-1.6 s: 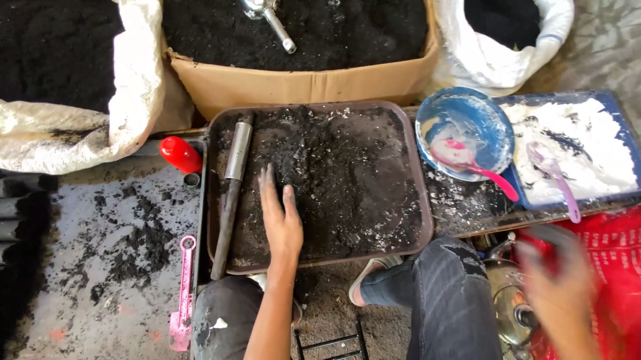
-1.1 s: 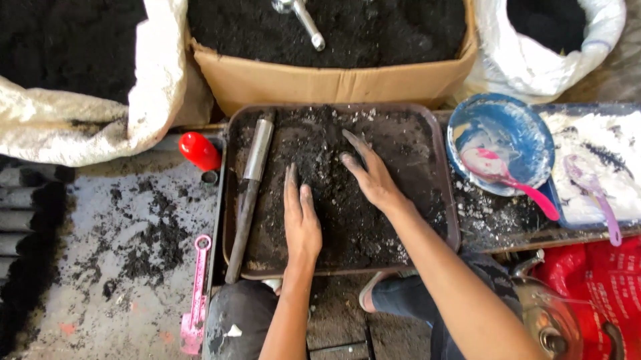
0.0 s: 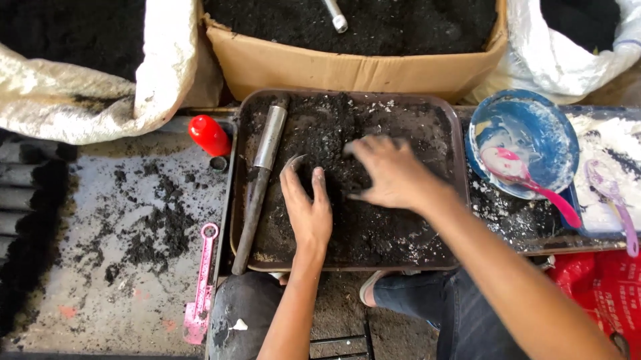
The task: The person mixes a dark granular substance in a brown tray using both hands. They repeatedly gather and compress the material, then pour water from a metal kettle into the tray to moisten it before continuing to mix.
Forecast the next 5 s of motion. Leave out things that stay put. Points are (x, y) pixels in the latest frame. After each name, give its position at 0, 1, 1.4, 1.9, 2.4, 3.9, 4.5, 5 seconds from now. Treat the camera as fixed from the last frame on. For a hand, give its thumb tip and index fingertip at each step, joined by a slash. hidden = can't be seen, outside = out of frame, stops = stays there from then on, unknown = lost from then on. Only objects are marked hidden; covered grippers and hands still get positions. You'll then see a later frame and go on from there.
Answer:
pile of dark granular mixture: (335, 168) (322, 162) (328, 165) (325, 163) (322, 162) (338, 164) (347, 169) (345, 163)
left hand: (317, 175)/(300, 163) (315, 170)/(300, 158) (316, 167)/(301, 155) (316, 172)/(301, 160) (315, 169)/(299, 157) (326, 157)/(305, 134) (360, 155)/(340, 147) (364, 163)/(349, 130)
right hand: (364, 203)/(350, 145) (333, 177)/(337, 163) (366, 213)/(342, 165) (338, 194)/(336, 148) (328, 159)/(333, 150) (371, 211)/(353, 168) (349, 193)/(361, 146) (348, 167)/(349, 139)

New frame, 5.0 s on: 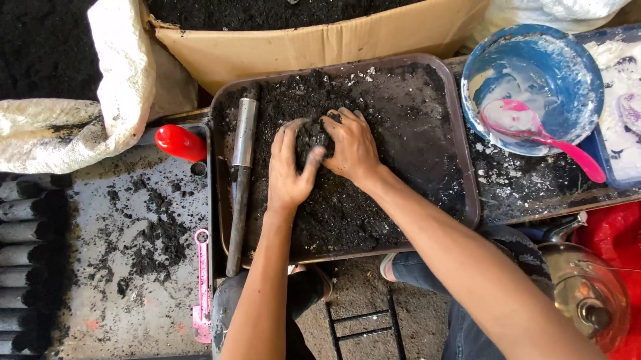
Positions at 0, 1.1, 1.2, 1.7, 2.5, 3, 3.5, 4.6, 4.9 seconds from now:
pile of dark granular mixture: (317, 152) (346, 158) (349, 157) (343, 156) (359, 162) (356, 164) (359, 165) (349, 161) (345, 168)
left hand: (328, 151)/(311, 116) (345, 139)/(334, 132) (355, 155)/(336, 128) (318, 106)/(310, 88) (355, 128)/(347, 115) (345, 121)/(329, 128) (358, 160)/(352, 173) (347, 148)/(330, 126) (343, 156)/(337, 132)
right hand: (328, 153)/(323, 123) (372, 183)/(369, 131) (370, 179)/(367, 127) (372, 172)/(372, 116) (388, 145)/(392, 105) (386, 148)/(387, 113) (367, 158)/(360, 130) (353, 167)/(350, 146) (355, 163)/(347, 150)

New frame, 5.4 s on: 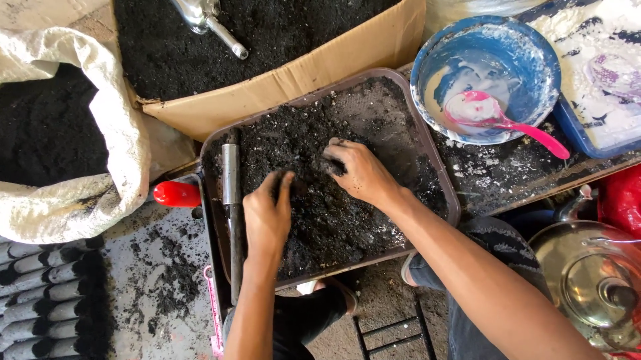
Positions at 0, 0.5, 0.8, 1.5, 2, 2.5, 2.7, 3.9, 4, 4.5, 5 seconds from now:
pile of dark granular mixture: (312, 185) (309, 180) (311, 182) (306, 180) (321, 176) (319, 178) (312, 179) (287, 181) (285, 179) (301, 186) (298, 187)
left hand: (289, 176)/(288, 173) (326, 189)/(293, 144) (305, 184)/(298, 157) (284, 152)/(268, 132) (312, 149)/(304, 146) (300, 167)/(298, 144) (299, 191)/(279, 162) (277, 186)/(271, 174) (260, 185)/(255, 170) (270, 180)/(256, 169) (272, 179)/(255, 174)
right hand: (332, 171)/(328, 156) (338, 188)/(328, 160) (327, 179)/(323, 159) (331, 166)/(324, 148) (340, 145)/(338, 121) (330, 152)/(323, 128) (315, 186)/(307, 141) (295, 173)/(292, 165) (293, 179)/(288, 163) (343, 219)/(335, 204) (332, 218)/(319, 191)

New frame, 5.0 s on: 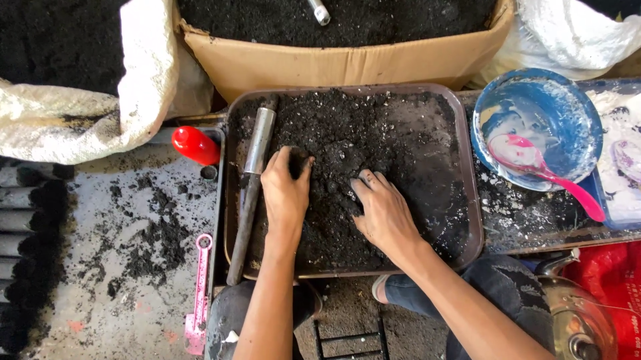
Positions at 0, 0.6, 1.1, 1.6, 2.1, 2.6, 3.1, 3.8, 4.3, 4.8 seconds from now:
left hand: (312, 159)/(293, 148) (312, 159)/(290, 147) (300, 152)/(293, 140) (336, 162)/(330, 154) (342, 188)/(341, 181) (322, 161)/(311, 148) (326, 161)/(315, 152) (338, 173)/(327, 148) (336, 161)/(325, 138) (320, 171)/(320, 155)
right hand: (359, 216)/(354, 186) (365, 206)/(360, 194) (369, 181)/(362, 167) (364, 181)/(360, 169) (365, 181)/(363, 175) (374, 179)/(368, 184) (378, 183)/(370, 186) (375, 225)/(368, 192) (376, 191)/(373, 177) (350, 178)/(335, 149)

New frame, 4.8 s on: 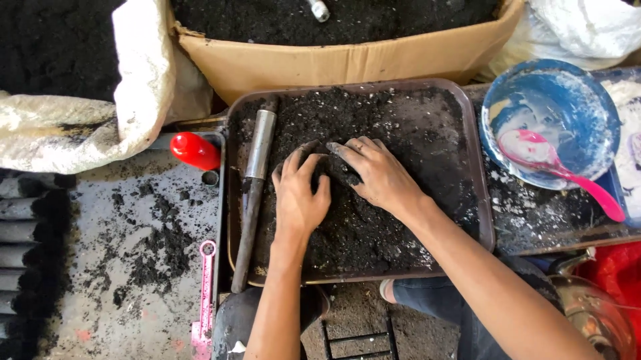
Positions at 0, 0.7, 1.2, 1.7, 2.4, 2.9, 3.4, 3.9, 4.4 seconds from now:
pile of dark granular mixture: (340, 175) (341, 178) (337, 176) (345, 174) (335, 170) (345, 174) (337, 166) (337, 168) (372, 171)
left hand: (325, 176)/(325, 159) (319, 156)/(309, 142) (326, 162)/(310, 141) (326, 158)/(313, 141) (327, 160)/(314, 142) (323, 158)/(310, 139) (328, 159)/(313, 141) (324, 155)/(310, 135) (362, 153)/(345, 120)
right hand: (357, 182)/(341, 153) (355, 233)/(351, 169) (351, 186)/(342, 155) (371, 225)/(362, 184) (348, 167)/(343, 162) (388, 243)/(358, 190) (365, 193)/(343, 146) (360, 196)/(349, 168) (407, 185)/(400, 139)

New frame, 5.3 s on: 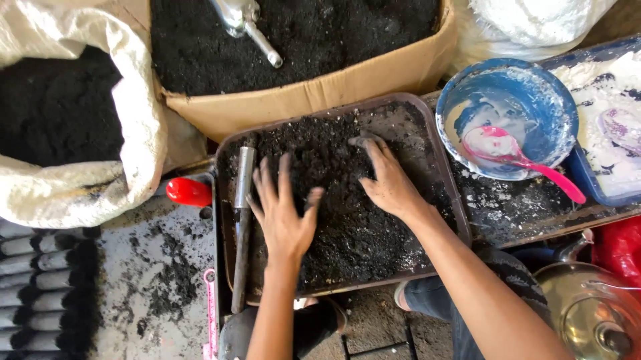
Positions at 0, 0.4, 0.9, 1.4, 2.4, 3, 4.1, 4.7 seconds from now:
pile of dark granular mixture: (333, 190) (333, 194) (328, 193) (329, 199) (350, 195) (347, 198) (331, 199) (334, 198)
left hand: (311, 186)/(275, 160) (327, 164)/(309, 141) (330, 168)/(326, 167) (323, 182)/(310, 158) (342, 189)/(338, 185) (349, 219)/(329, 184) stops
right hand: (363, 181)/(359, 140) (347, 180)/(350, 142) (336, 190)/(334, 172) (345, 170)/(342, 152) (387, 185)/(378, 158) (389, 196)/(381, 176) (346, 197)/(336, 188) (361, 177)/(352, 152)

